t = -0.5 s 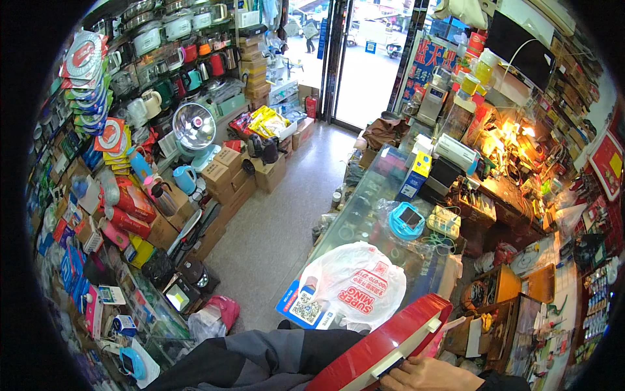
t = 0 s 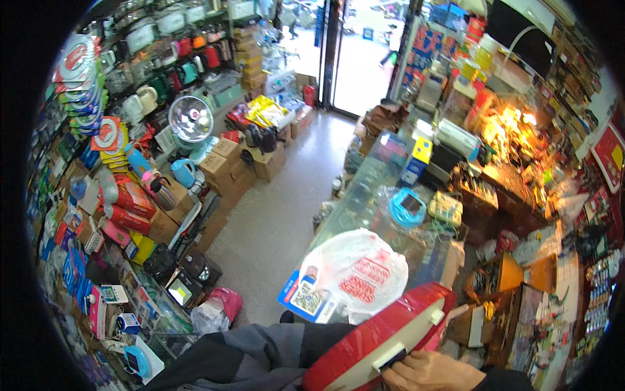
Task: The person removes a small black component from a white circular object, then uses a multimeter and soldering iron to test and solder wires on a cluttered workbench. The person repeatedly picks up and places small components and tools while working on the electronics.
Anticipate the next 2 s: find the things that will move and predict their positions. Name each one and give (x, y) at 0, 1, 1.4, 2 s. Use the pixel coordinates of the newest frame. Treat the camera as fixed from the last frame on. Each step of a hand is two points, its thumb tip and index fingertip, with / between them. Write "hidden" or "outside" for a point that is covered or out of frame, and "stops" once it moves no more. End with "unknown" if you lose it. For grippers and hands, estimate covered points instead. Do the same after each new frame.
round red clock with white back: (381, 342) (357, 338) (365, 331) (367, 334)
right hand: (401, 378)/(388, 369) (384, 359)/(385, 358) (383, 349)/(381, 350) (382, 349)/(379, 350)

